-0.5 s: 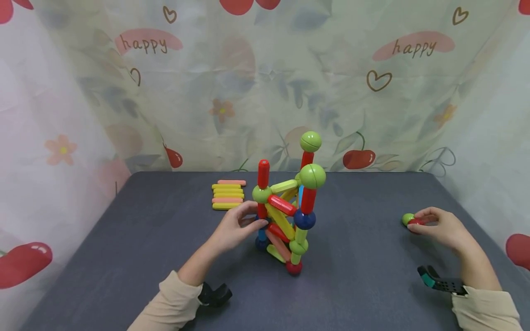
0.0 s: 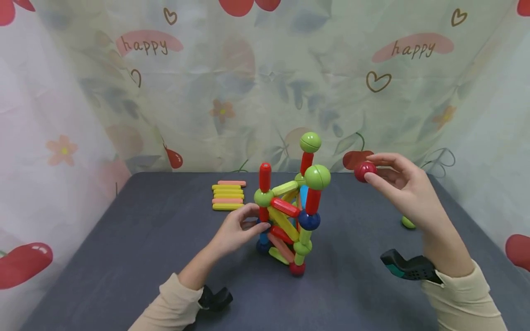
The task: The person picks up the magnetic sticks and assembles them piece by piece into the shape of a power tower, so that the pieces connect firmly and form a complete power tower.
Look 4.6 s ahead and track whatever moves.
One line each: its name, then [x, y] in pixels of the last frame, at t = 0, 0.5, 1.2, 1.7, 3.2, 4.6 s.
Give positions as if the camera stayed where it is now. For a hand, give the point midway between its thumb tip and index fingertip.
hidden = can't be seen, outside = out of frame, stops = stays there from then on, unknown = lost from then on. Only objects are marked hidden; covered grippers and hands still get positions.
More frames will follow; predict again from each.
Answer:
magnetic stick tower: [291, 219] [304, 223] [305, 226] [306, 223] stops
red magnetic ball: [365, 171] [325, 147] [286, 173] stops
long yellow stick: [228, 207] [228, 207] [228, 207] [228, 207] [233, 198] [296, 170]
left hand: [269, 217] [281, 230] [284, 232] [284, 232] [234, 201] [290, 181]
right hand: [364, 169] [325, 148] [284, 177] [316, 182] [340, 188] [340, 188]

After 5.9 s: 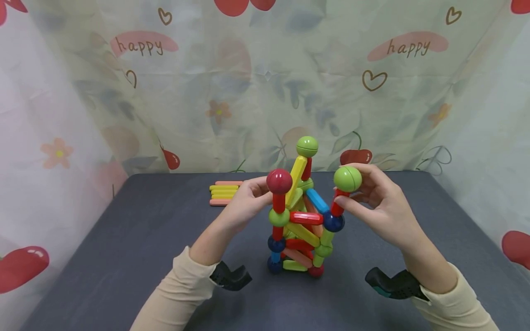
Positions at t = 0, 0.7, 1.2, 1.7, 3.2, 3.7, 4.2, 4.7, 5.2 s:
long pink stick: [220, 202] [220, 202] [220, 202] [220, 202] [223, 199] [237, 174] [275, 191] [312, 202] [312, 195]
left hand: [284, 188] [278, 204] [279, 204] [270, 197] [221, 198] [241, 183] [273, 198] [302, 207] [302, 204]
right hand: [336, 187] [337, 186] [334, 198] [333, 203] stops

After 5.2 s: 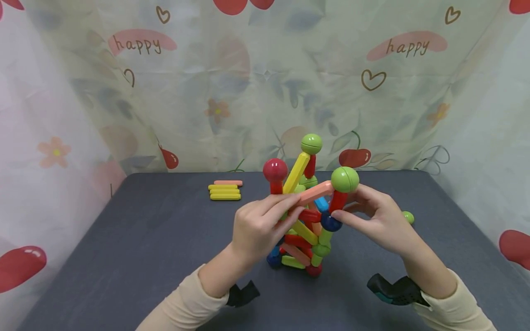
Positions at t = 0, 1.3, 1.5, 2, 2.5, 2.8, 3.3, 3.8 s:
magnetic stick tower: [306, 221] [300, 218] [296, 217] [284, 212] [286, 218] [287, 213] [296, 214] [297, 213]
red magnetic ball: [275, 171] [274, 177] [278, 183] [305, 188] [315, 189] [321, 179] [337, 159] [337, 158]
long yellow stick: [296, 174] [288, 175] [276, 166] [278, 190] [283, 193] [287, 189] [312, 191] [313, 190]
long pink stick: [311, 195] [308, 194] [306, 190] [307, 168] [309, 168] [305, 172] [300, 169] [301, 169]
left hand: [302, 204] [279, 214] [277, 219] [292, 227] [273, 216] [264, 201] [272, 224] [228, 197]
right hand: [331, 202] [327, 207] [324, 198] [313, 186] [307, 213] [313, 206] [322, 191] [322, 191]

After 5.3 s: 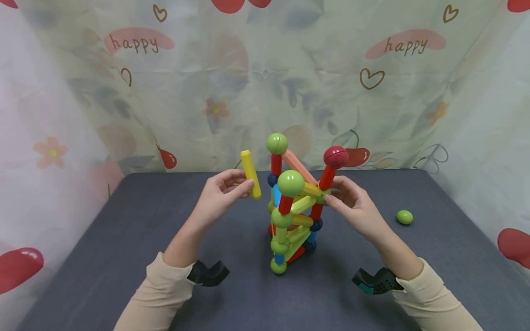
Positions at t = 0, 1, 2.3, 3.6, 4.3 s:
magnetic stick tower: [296, 213] hidden [296, 213] [247, 206] [257, 210]
red magnetic ball: [335, 157] [335, 157] [335, 157] [253, 163] [257, 190]
long yellow stick: [311, 189] [311, 189] [311, 189] [233, 174] [239, 181]
long pink stick: [300, 168] [300, 168] [300, 168] [263, 159] [275, 179]
long yellow stick: [251, 174] [276, 175] [278, 172] [244, 155] [259, 166]
left hand: [253, 180] [279, 181] [280, 207] [223, 180] [235, 183]

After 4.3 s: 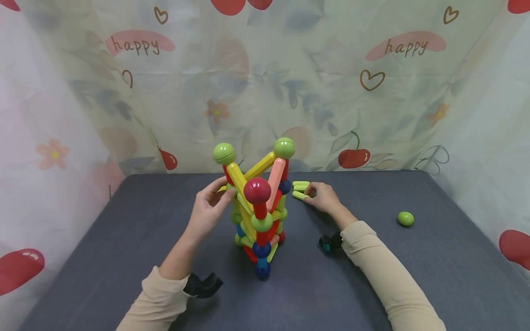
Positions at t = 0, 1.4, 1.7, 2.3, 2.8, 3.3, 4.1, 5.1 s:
magnetic stick tower: [258, 211] [286, 220] [286, 220] [274, 217] [254, 210] [252, 210] [257, 211] [277, 209]
red magnetic ball: [258, 191] [284, 201] [284, 201] [288, 200] [281, 186] [282, 185] [290, 182] [317, 159]
long yellow stick: [239, 182] [271, 187] [272, 186] [266, 192] [250, 190] [249, 191] [255, 193] [280, 189]
long pink stick: [276, 180] [305, 195] [304, 195] [298, 182] [272, 168] [269, 172] [271, 175] [283, 172]
long yellow stick: [259, 167] [292, 176] [291, 176] [279, 174] [252, 168] [249, 167] [250, 169] [265, 183]
short light green stick: [301, 196] [294, 156] [293, 156] [279, 155] [249, 151] [244, 152] [244, 154] [256, 153]
short light green stick: [300, 188] [300, 188] [300, 188] [300, 188] [300, 188] [302, 188] [305, 171] [298, 141]
left hand: [235, 184] [265, 163] [266, 163] [264, 190] [241, 193] [238, 197] [240, 204] [262, 208]
right hand: [304, 195] [299, 157] [298, 158] [288, 151] [303, 169] [303, 186] [305, 172] [303, 144]

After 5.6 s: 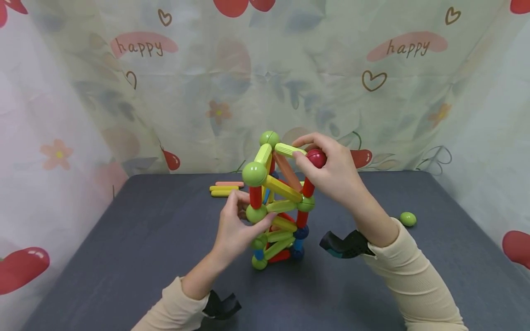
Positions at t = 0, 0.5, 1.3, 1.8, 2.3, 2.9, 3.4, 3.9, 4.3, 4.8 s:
magnetic stick tower: [278, 210] [278, 210] [261, 209] [261, 209] [261, 208] [276, 206] stops
red magnetic ball: [316, 158] [316, 158] [316, 158] [316, 158] [316, 158] [314, 168] stops
long pink stick: [288, 172] [288, 172] [288, 172] [288, 172] [288, 172] [291, 172] [295, 181] stops
long yellow stick: [267, 184] [267, 184] [267, 184] [267, 184] [267, 184] [269, 167] [266, 180] stops
short light green stick: [303, 184] [303, 184] [303, 184] [305, 185] [309, 169] [309, 131] [287, 164] [285, 167] stops
left hand: [264, 208] [262, 208] [243, 201] [242, 201] [243, 201] [258, 202] stops
right hand: [295, 152] [296, 147] [307, 181] [306, 184] [310, 171] [314, 142] [298, 168] [295, 171] [291, 172] [303, 171]

